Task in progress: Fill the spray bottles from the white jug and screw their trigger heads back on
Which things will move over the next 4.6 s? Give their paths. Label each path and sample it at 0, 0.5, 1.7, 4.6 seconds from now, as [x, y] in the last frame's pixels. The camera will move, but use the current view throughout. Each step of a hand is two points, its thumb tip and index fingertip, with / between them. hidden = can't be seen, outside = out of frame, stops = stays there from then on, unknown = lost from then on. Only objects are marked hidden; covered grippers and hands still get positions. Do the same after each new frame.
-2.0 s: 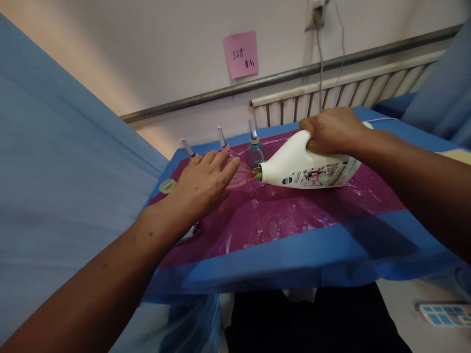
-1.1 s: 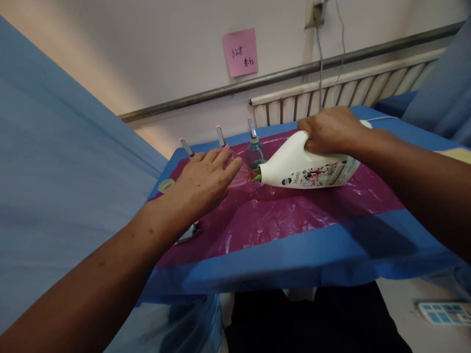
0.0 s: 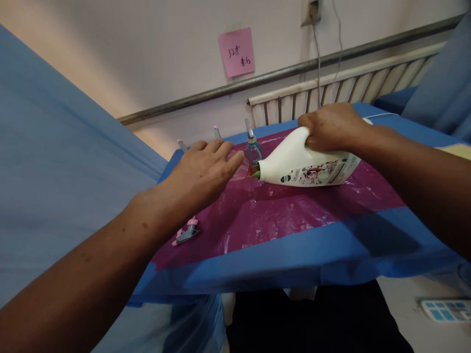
white plastic jug: [313, 163] [316, 161] [323, 159] [363, 141]
clear pink spray bottle: [239, 170] [240, 165] [241, 160] [261, 189]
grey and pink trigger head: [188, 232] [188, 232] [188, 232] [190, 122]
left hand: [222, 174]/[240, 160] [223, 165]/[240, 157] [224, 166]/[245, 145] [268, 197]/[253, 174]
right hand: [307, 138]/[305, 134] [309, 137]/[307, 132] [319, 131]/[319, 127] [200, 160]/[185, 145]

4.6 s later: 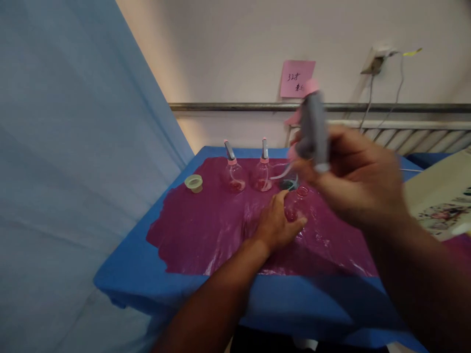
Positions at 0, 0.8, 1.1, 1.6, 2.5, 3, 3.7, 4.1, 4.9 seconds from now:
grey and pink trigger head: [312, 127] [313, 167] [320, 168] [319, 173] [314, 175] [317, 180] stops
left hand: [304, 219]/[290, 191] [303, 221]/[291, 190] [306, 222]/[295, 192] [307, 222]/[294, 191] [308, 224]/[295, 194] [308, 228]/[296, 197] [304, 227]/[303, 186] stops
right hand: [293, 166]/[290, 147] [309, 183]/[306, 173] [320, 183]/[316, 176] [317, 189]/[313, 182] [313, 191]/[309, 184] [302, 200]/[315, 186] [315, 192]/[319, 188] [307, 198]/[322, 181] [304, 201]/[323, 179]

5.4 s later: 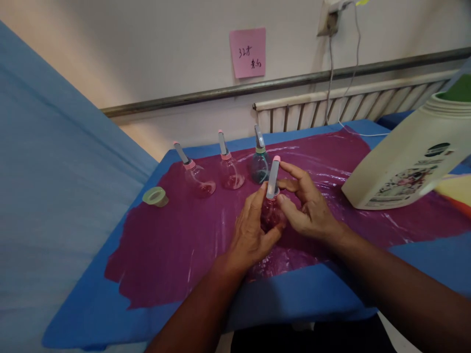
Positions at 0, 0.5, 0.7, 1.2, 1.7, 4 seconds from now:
clear pink spray bottle: [272, 213] [271, 214] [272, 213] [272, 216] [270, 216] [286, 174]
grey and pink trigger head: [273, 178] [273, 179] [274, 179] [274, 181] [273, 179] [289, 141]
left hand: [280, 223]/[266, 185] [280, 224]/[268, 187] [280, 224]/[266, 186] [281, 225]/[267, 187] [280, 221]/[262, 185] [178, 223]/[166, 212]
right hand: [277, 197]/[279, 164] [269, 201]/[284, 175] [275, 200]/[281, 176] [270, 201]/[284, 180] [268, 204]/[275, 191] [388, 232]/[384, 211]

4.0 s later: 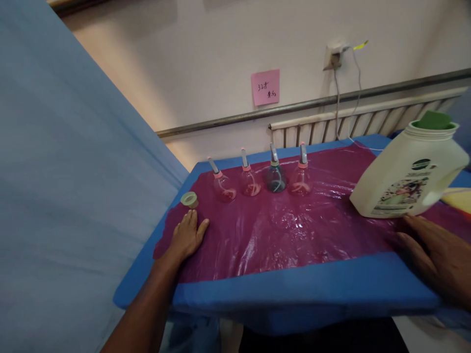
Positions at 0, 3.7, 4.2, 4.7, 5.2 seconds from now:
left hand: [205, 221]/[195, 211] [182, 235]/[186, 224] [183, 242]/[184, 228] [239, 218]/[243, 231] [243, 200]/[252, 214]
right hand: [398, 238]/[397, 220] [342, 157]/[341, 161] unknown

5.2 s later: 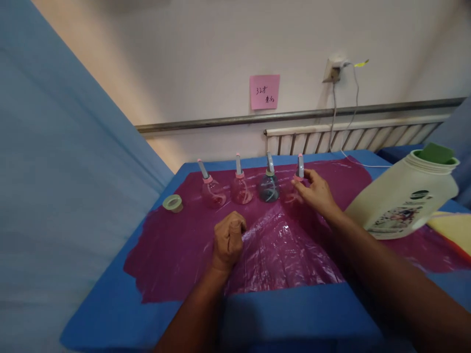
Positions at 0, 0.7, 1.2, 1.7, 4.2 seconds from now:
clear pink spray bottle: [294, 193] [277, 230] [277, 231] [278, 230] [272, 230]
grey and pink trigger head: [300, 168] [280, 201] [279, 198] [280, 200] [273, 202]
left hand: [236, 220]/[245, 234] [265, 229]/[267, 214] [273, 229]/[273, 216] [271, 228]/[273, 216] [249, 217]/[256, 250]
right hand: [292, 181]/[297, 174] [277, 218]/[276, 207] [285, 219]/[282, 205] [284, 219]/[281, 205] [286, 212]/[297, 237]

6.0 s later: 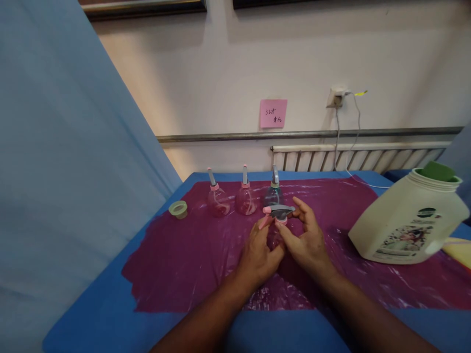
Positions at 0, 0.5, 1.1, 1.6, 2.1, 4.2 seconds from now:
grey and pink trigger head: [279, 212] [285, 218] [287, 218] [377, 226] [189, 287] [200, 256]
left hand: [282, 240]/[280, 219] [282, 240]/[281, 218] [284, 239]/[281, 216] [287, 244]/[279, 218] [293, 254]/[284, 218] [281, 238]/[267, 211]
right hand: [280, 223]/[293, 199] [280, 226]/[292, 199] [278, 228]/[289, 199] [319, 221]/[371, 180] [199, 269]/[183, 281] [420, 217]/[421, 220]

